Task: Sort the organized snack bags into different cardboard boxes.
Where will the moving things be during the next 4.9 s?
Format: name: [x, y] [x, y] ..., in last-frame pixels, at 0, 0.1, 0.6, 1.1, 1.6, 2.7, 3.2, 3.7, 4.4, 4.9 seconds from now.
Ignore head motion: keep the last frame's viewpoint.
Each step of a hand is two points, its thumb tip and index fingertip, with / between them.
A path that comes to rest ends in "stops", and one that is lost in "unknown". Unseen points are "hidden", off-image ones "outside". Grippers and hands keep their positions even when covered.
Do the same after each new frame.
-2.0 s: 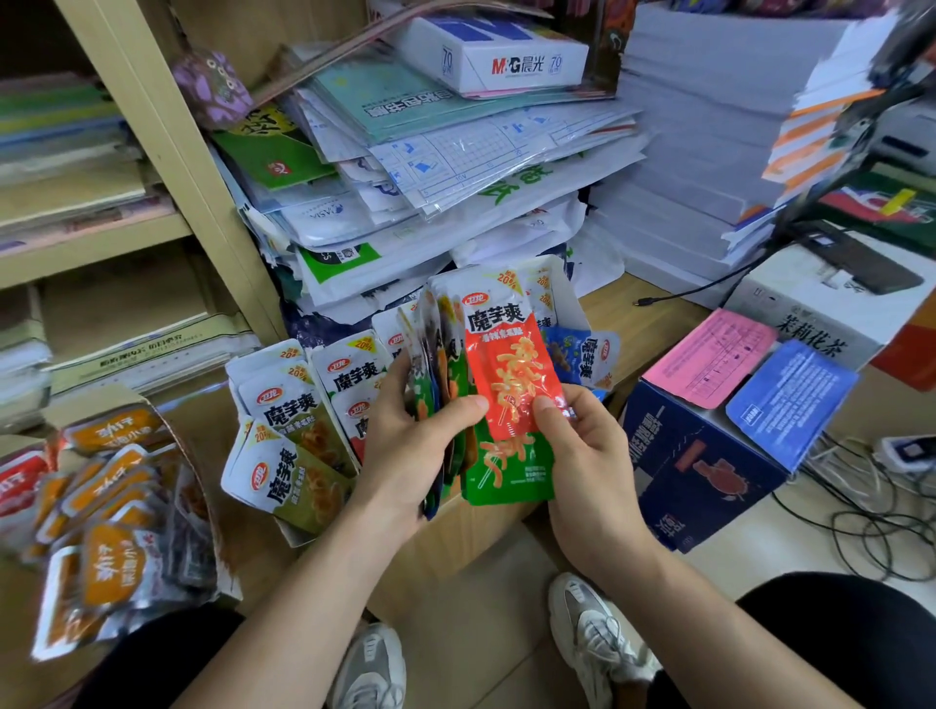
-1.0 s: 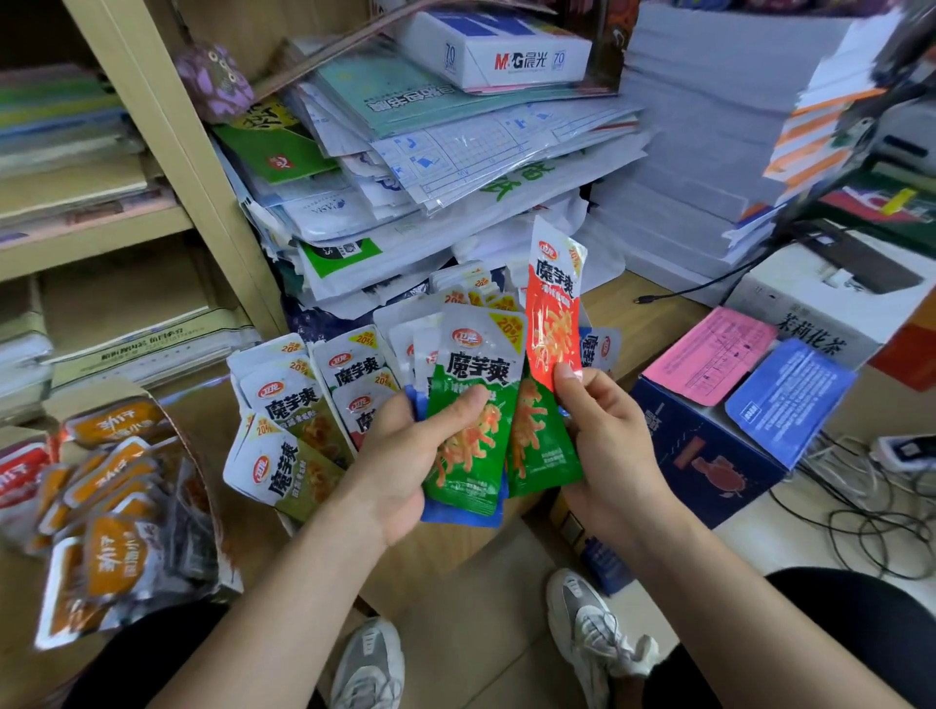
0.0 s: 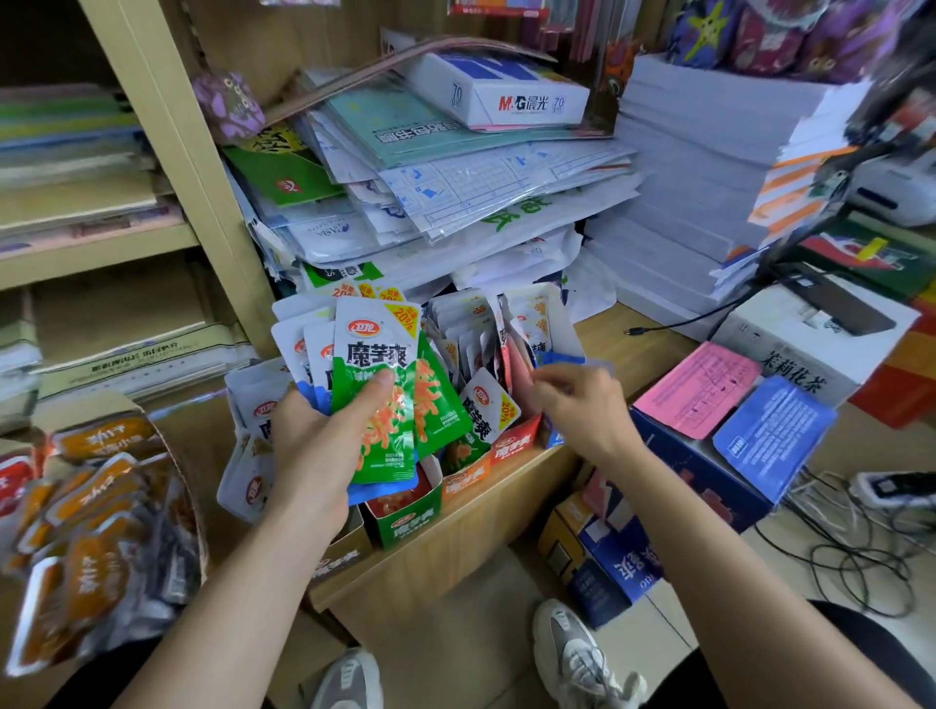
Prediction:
bunch of blue snack bags: [344, 395] [347, 397] [343, 397] [340, 401] [254, 373] [315, 434] [348, 434] [365, 454] [373, 473] [350, 462]
bunch of green snack bags: [388, 392] [392, 393] [386, 391] [387, 393] [297, 367] [387, 399] [384, 435] [435, 407] [443, 439] [483, 416]
green snack bag: hidden hidden hidden hidden hidden hidden hidden hidden [404, 391] [383, 391]
left hand: [389, 374]/[367, 358] [394, 375]/[371, 362] [389, 375]/[365, 357] [389, 375]/[361, 356] [302, 350]/[276, 333] [354, 393]/[355, 375] [404, 408]/[383, 389] [395, 413]/[378, 399] [415, 425]/[393, 416] [379, 405]/[364, 401]
right hand: [535, 386]/[523, 388] [535, 331]/[537, 327] [543, 349]/[551, 318] [531, 364]/[556, 337] [459, 441]/[453, 423] [450, 390]/[463, 383] [413, 407]/[428, 378] [441, 417]/[456, 397] [415, 441]/[448, 415] [488, 401]/[488, 383]

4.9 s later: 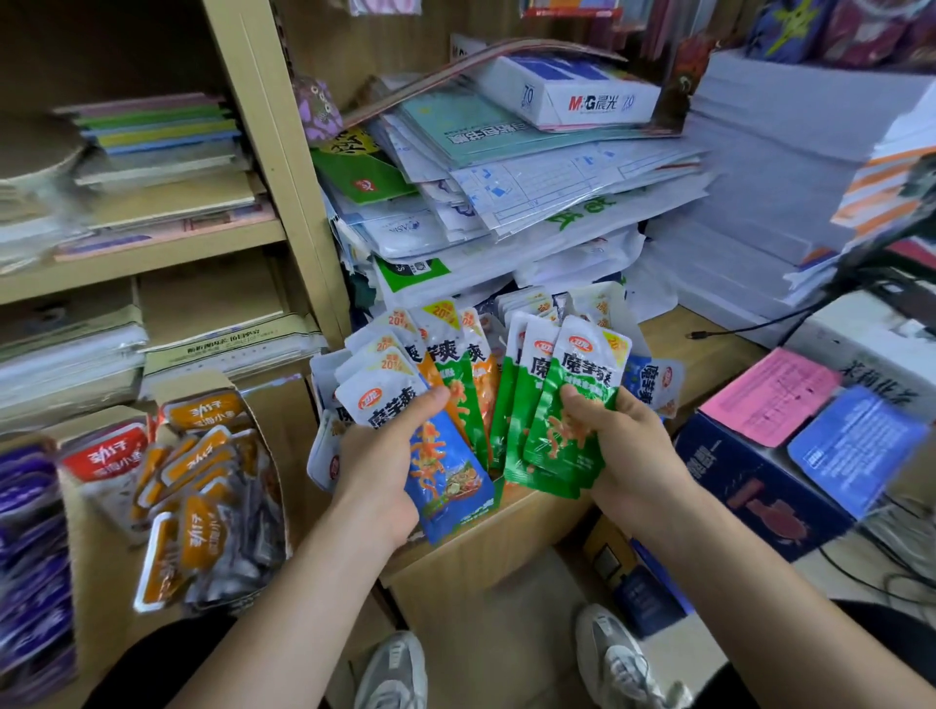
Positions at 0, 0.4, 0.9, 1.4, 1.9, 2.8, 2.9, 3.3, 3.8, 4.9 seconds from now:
bunch of blue snack bags: [424, 446] [355, 415] [276, 405] [258, 428] [322, 437] [330, 441] [330, 442] [331, 444] stops
bunch of green snack bags: [563, 406] [585, 384] [521, 346] [411, 429] [399, 446] stops
pair of red snack bags: [433, 445] [433, 445] [433, 445] [433, 445] [433, 445] [433, 445] [433, 445] [433, 445] [450, 442] [450, 398]
pair of orange snack bags: [480, 373] [438, 363] [358, 365] [334, 396] hidden hidden hidden hidden hidden hidden
green snack bag: [456, 380] [397, 349] [320, 341] [301, 363] hidden hidden hidden hidden hidden hidden
left hand: [455, 392]/[437, 389] [397, 366]/[379, 367] [315, 346]/[287, 368] [280, 373]/[258, 364] [359, 384]/[327, 377] [366, 415]/[343, 410] [369, 413]/[347, 403] [378, 408]/[351, 400] [376, 407]/[349, 408] [374, 407]/[342, 416]
right hand: [559, 395]/[557, 378] [582, 385]/[573, 362] [520, 348]/[541, 335] [400, 456]/[421, 412] [410, 474]/[390, 413] [438, 392]/[424, 372] [427, 405]/[415, 380] [403, 463]/[379, 415] [451, 399]/[454, 393] [485, 378]/[477, 374]

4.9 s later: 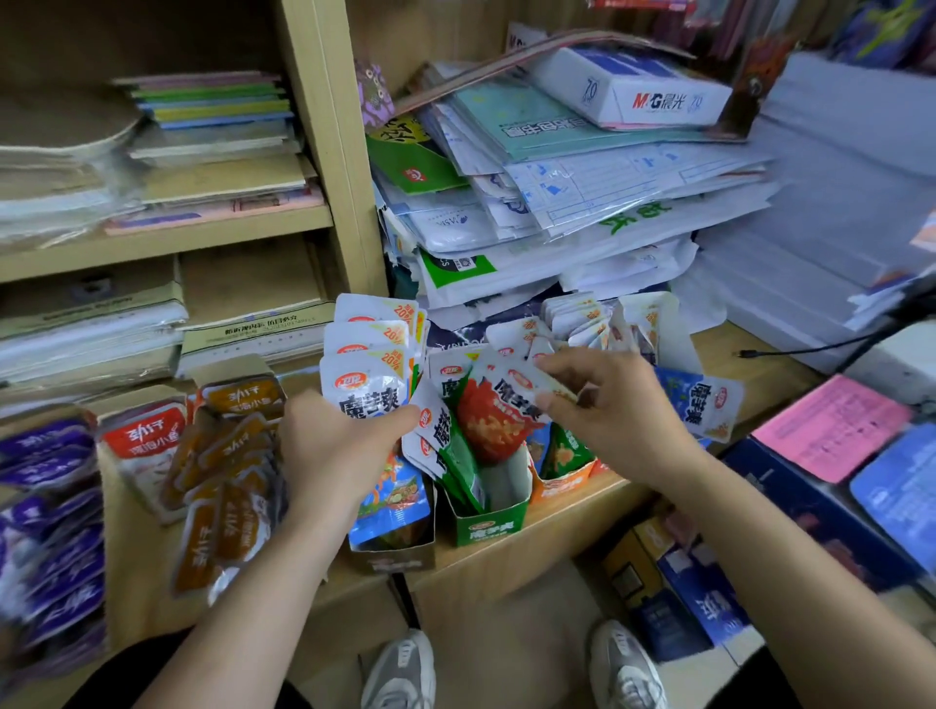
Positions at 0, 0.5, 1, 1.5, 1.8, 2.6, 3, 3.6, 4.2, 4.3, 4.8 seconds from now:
bunch of blue snack bags: [376, 446] [373, 446] [377, 443] [369, 426] [426, 410] [529, 436] [549, 448] [502, 455] [524, 479] [521, 475] [533, 480]
pair of red snack bags: [505, 406] [497, 464] [512, 446] [553, 430] [705, 339] [645, 391] hidden hidden [672, 395] [672, 395] hidden
pair of orange snack bags: hidden hidden hidden hidden [499, 349] [593, 388] [634, 407] [539, 386] [585, 429] [582, 426] [634, 386]
green snack bag: hidden hidden hidden hidden [471, 331] [568, 372] [596, 391] [596, 416] [626, 393] [628, 402] [585, 402]
left hand: [416, 407]/[383, 413] [418, 404]/[381, 418] [422, 406]/[385, 407] [414, 372]/[382, 371] [478, 359]/[446, 337] [572, 389]/[540, 375] [589, 389]/[564, 385] [536, 400]/[516, 387] [563, 431]/[554, 414] [558, 420]/[541, 406] [580, 422]/[556, 412]
right hand: [536, 387]/[528, 382] [536, 483]/[525, 470] [591, 450]/[574, 440] [601, 410]/[595, 403] [776, 328]/[776, 351] [639, 398]/[654, 412] [612, 439]/[610, 398] [558, 439]/[572, 406] [618, 394]/[581, 378] [595, 412]/[587, 375] [654, 381]/[634, 405]

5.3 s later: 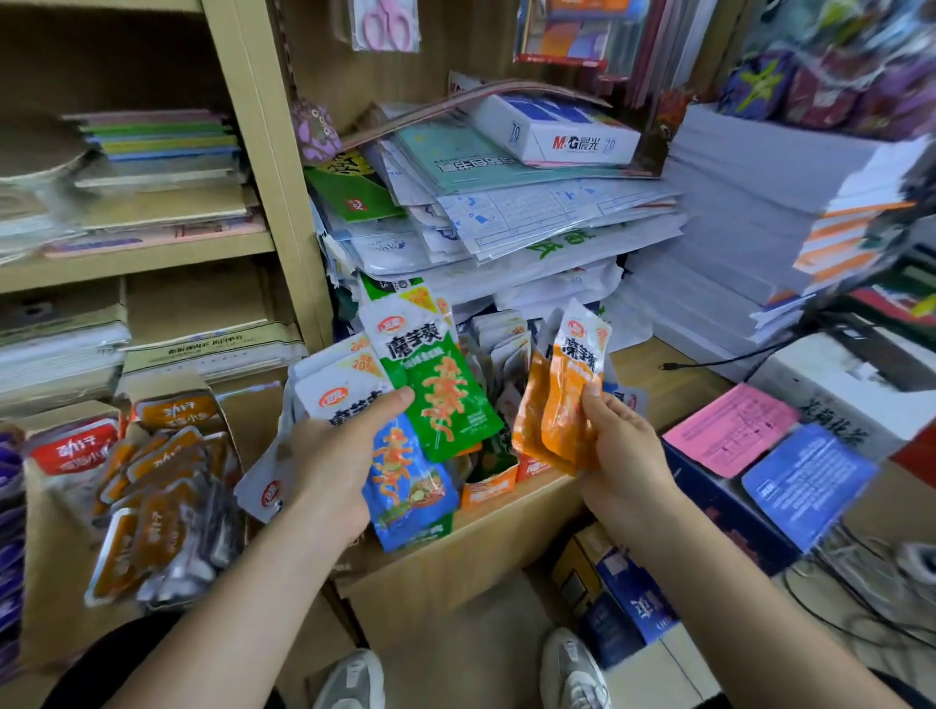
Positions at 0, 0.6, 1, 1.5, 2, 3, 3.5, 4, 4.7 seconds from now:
bunch of blue snack bags: [383, 450] [318, 427] [306, 436] [307, 435] [285, 438] [281, 457] [314, 451] [344, 427] [450, 424]
bunch of green snack bags: [423, 466] [423, 466] [423, 466] [423, 466] [401, 463] [420, 468] stops
pair of orange snack bags: [563, 387] [571, 371] [492, 357] [457, 383] [475, 404] stops
green snack bag: [431, 373] [359, 353] [346, 357] [360, 361] [337, 355] [448, 386] [407, 437] [407, 437] hidden
orange snack bag: hidden hidden hidden [368, 315] [344, 304] [325, 378] [456, 344] [466, 382] hidden
left hand: [417, 393]/[393, 384] [342, 362]/[313, 376] [324, 370]/[295, 379] [335, 377]/[306, 371] [314, 380]/[285, 371] [308, 397]/[284, 393] [346, 391]/[334, 385] [329, 376]/[339, 377] [435, 387]/[431, 373]
right hand: [586, 384]/[569, 387] [562, 383]/[581, 354] [492, 356]/[505, 381] [485, 392]/[479, 361] [428, 460]/[414, 430] [432, 400]/[447, 403] [478, 362]/[487, 367] [480, 377]/[490, 398] [454, 431]/[454, 424]

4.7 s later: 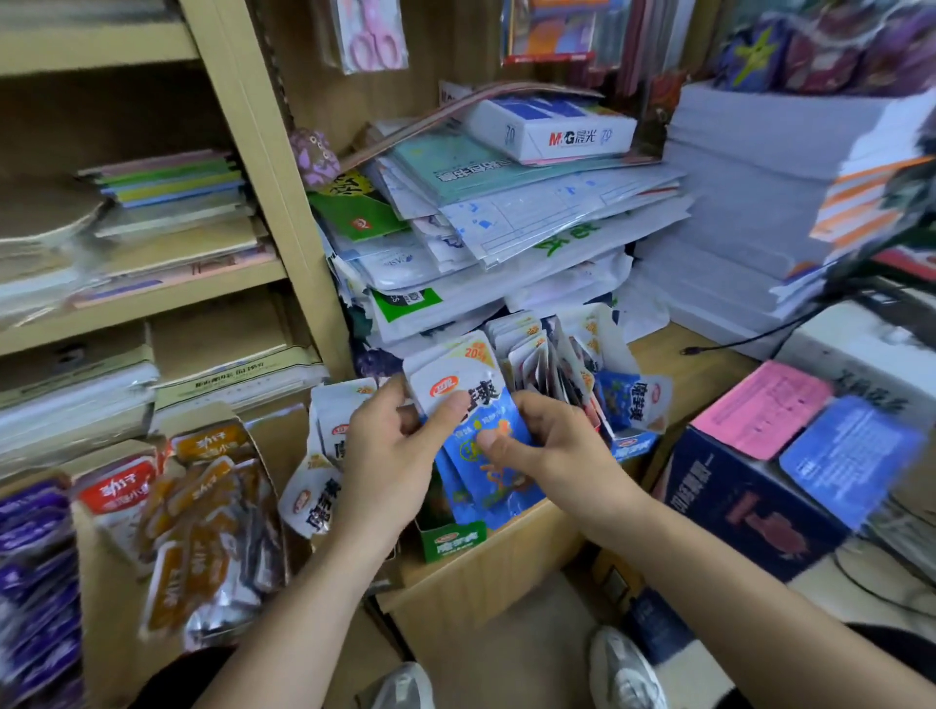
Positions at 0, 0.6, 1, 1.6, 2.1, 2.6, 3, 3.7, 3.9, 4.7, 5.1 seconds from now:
bunch of blue snack bags: [475, 431] [693, 329] [608, 369] stops
blue snack bag: hidden hidden hidden [490, 410] [490, 410] [489, 422] [532, 341] [571, 379] [574, 382] [609, 360] [494, 400]
gold snack bag: hidden hidden hidden hidden hidden hidden hidden hidden hidden [590, 432] [491, 475]
green snack bag: [527, 428] [527, 428] [527, 428] [527, 428] [508, 421] [517, 431] [564, 361] [600, 363] [610, 364] [573, 431] [498, 502]
left hand: [457, 396]/[451, 382] [577, 405]/[573, 373] [522, 410]/[536, 388] [458, 426]/[471, 406] [458, 428]/[468, 383] [444, 431]/[453, 399] [456, 434]/[461, 390] [478, 444]/[498, 374] [511, 445]/[495, 343] [480, 382]/[484, 371] [497, 415]/[501, 386]
right hand: [480, 438]/[479, 431] [702, 331]/[719, 348] [588, 386]/[603, 330] [537, 409]/[555, 391] [504, 400]/[517, 396] [490, 367]/[493, 373] [569, 310]/[565, 322] [606, 336]/[604, 355] [609, 341]/[605, 356] [650, 319]/[648, 334] [538, 373]/[534, 382]

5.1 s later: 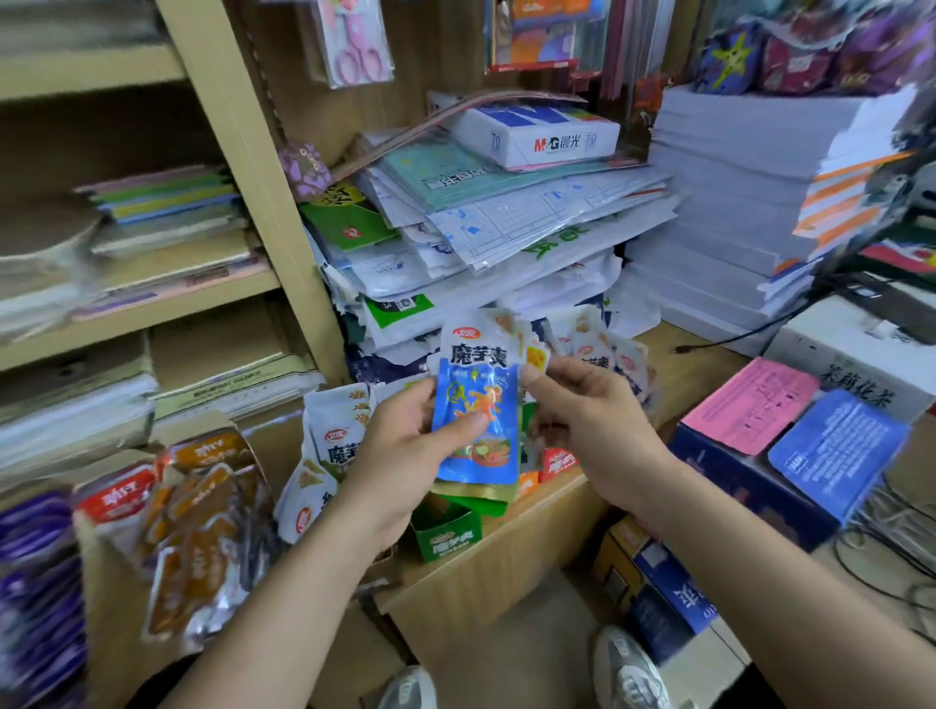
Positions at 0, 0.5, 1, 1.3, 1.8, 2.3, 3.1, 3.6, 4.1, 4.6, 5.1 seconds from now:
blue snack bag: [478, 402] [417, 376] [556, 378] [690, 298] hidden hidden hidden hidden hidden hidden hidden
gold snack bag: [475, 475] [455, 424] [497, 407] [492, 381] [504, 359] [283, 342] [352, 499] [351, 498] [351, 498] [351, 498] [357, 506]
green snack bag: [483, 501] [458, 481] [496, 483] [519, 446] [547, 399] [500, 359] [467, 366] [375, 444] stops
left hand: [482, 416]/[485, 388] [435, 394]/[440, 388] [525, 455]/[502, 391] [523, 409]/[493, 366] [516, 386]/[521, 368] [298, 368]/[299, 361] [326, 463]/[317, 445] [337, 436]/[353, 407] [330, 429]/[339, 402] [333, 449]/[339, 390] [325, 455]/[340, 436]
right hand: [521, 374]/[518, 384] [464, 395]/[469, 388] [558, 377]/[578, 380] [694, 303]/[724, 323] [564, 381]/[561, 363] [508, 358]/[543, 382] [476, 377]/[487, 384] [367, 508]/[362, 421] [358, 485]/[391, 484] [357, 504]/[368, 484] [411, 447]/[410, 389]

